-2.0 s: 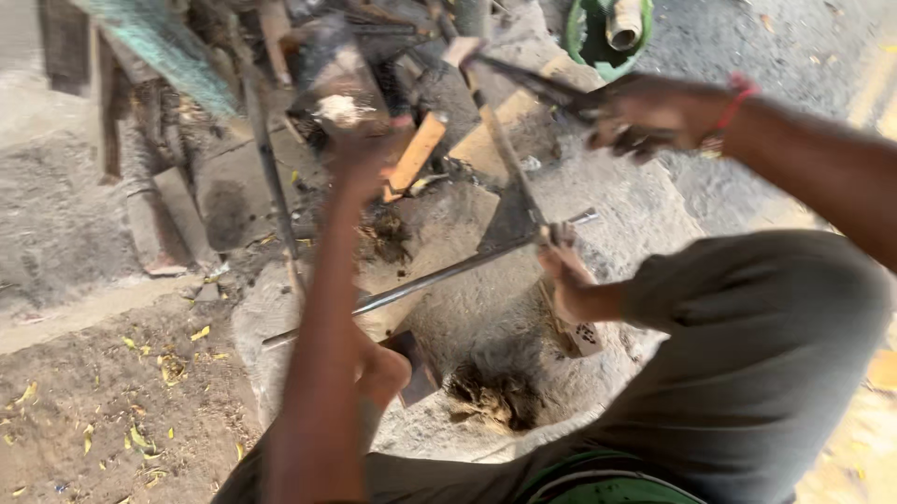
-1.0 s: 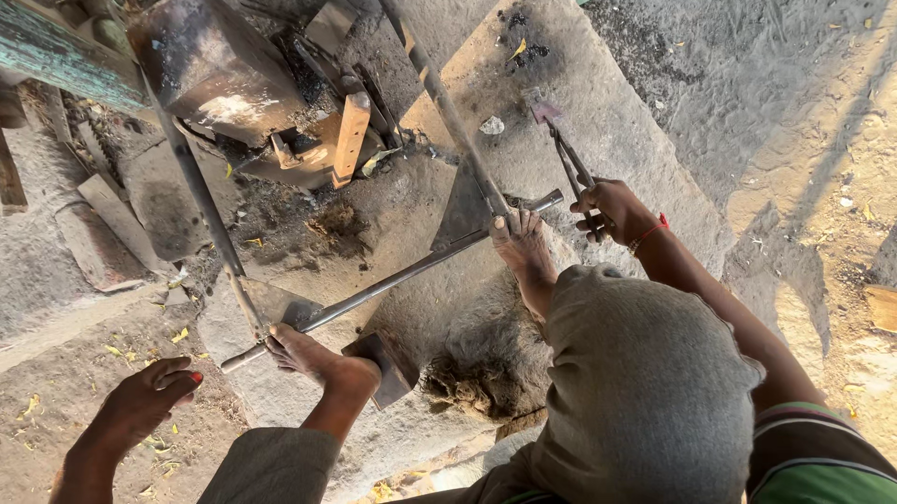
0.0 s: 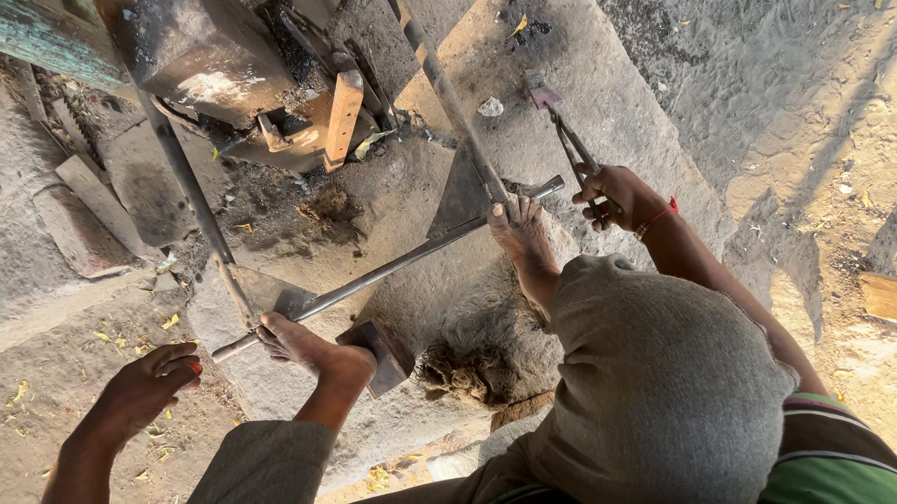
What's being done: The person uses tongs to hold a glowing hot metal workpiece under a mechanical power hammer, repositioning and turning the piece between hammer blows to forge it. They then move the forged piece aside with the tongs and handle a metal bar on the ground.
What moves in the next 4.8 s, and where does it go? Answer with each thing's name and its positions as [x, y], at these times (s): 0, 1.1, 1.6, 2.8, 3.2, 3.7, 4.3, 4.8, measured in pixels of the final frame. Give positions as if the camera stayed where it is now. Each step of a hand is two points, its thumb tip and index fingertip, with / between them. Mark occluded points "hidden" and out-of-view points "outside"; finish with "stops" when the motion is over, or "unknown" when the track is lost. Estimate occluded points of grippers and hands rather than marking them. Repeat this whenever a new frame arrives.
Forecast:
long iron tongs: [577, 154] [558, 89] [563, 85] hidden hidden hidden hidden outside
small flat metal workpiece: [542, 97] [522, 47] outside stops
left hand: [207, 356]/[204, 342] [200, 364]/[196, 355] [198, 371]/[195, 359] unknown
right hand: [585, 191]/[577, 172] [564, 119]/[554, 117] [566, 116]/[559, 118] [652, 231]/[654, 230] [637, 260]/[634, 261] outside outside outside

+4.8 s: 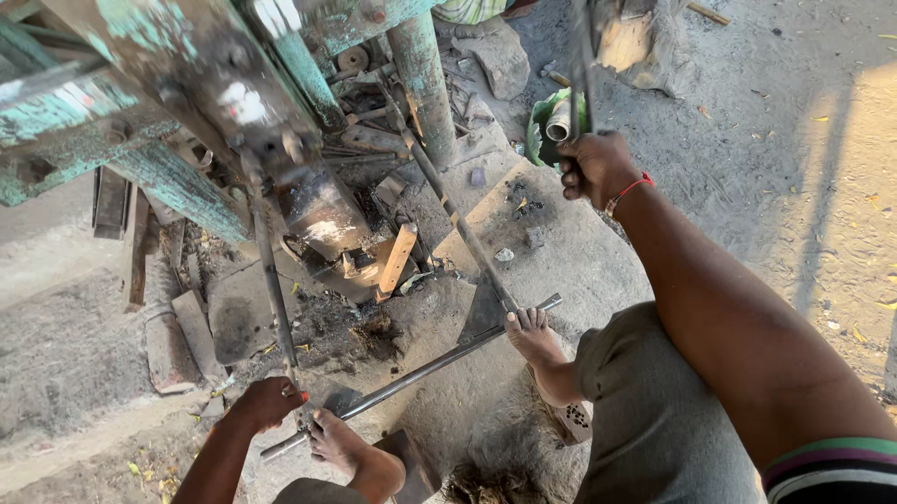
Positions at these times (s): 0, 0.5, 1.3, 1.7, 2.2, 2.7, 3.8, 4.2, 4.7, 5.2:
long iron tongs: [582, 91] [614, 105] [634, 145] [639, 149] [637, 148] [639, 146] [634, 147] [634, 141] [611, 132] [629, 139]
left hand: [318, 393]/[300, 399] [315, 400]/[295, 405] [311, 404]/[292, 401] [308, 405]/[290, 402] [305, 405]/[288, 402] [305, 406]/[286, 402] [305, 405]/[287, 402] [308, 403]/[287, 407] [312, 403]/[291, 403] [315, 401]/[295, 399]
right hand: [560, 147]/[567, 152] [577, 126]/[585, 137] [611, 156]/[616, 163] [618, 160]/[621, 168] [617, 158]/[624, 166] [622, 159]/[630, 168] [618, 162]/[623, 168] [614, 151]/[624, 155] [594, 152]/[604, 155] [608, 158]/[619, 162]

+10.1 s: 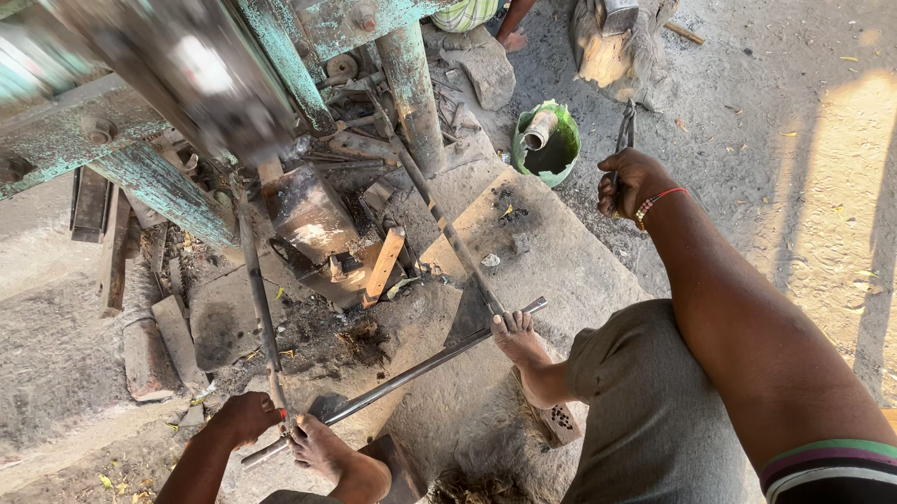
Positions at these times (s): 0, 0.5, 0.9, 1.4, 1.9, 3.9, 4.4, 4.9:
left hand: [300, 410]/[278, 414] [298, 410]/[276, 412] [303, 407]/[273, 420] [291, 386]/[278, 376] [283, 388]/[274, 380] [291, 386]/[278, 379] [289, 380]/[274, 373] [291, 377]/[275, 369]
right hand: [603, 167]/[611, 170] [604, 167]/[611, 169] [608, 159]/[619, 164] [492, 279]/[501, 283] [411, 301]/[420, 304] unknown

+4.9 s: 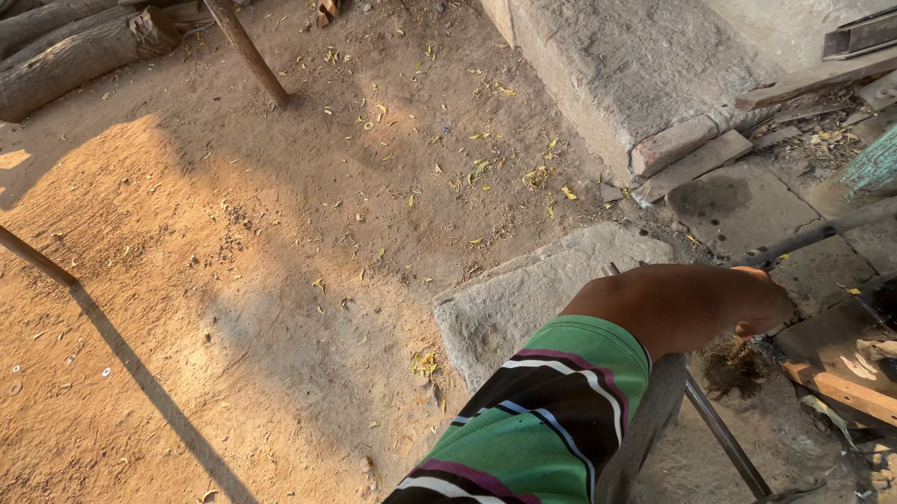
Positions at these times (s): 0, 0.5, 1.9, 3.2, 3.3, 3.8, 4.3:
left hand: [745, 342]/[745, 319] [741, 347]/[742, 324] [722, 347]/[712, 325] [712, 345]/[710, 323] [713, 346]/[711, 325] [720, 353]/[715, 329] [717, 359]/[711, 334]
right hand: [703, 466]/[706, 485] [698, 489]/outside outside outside outside outside outside

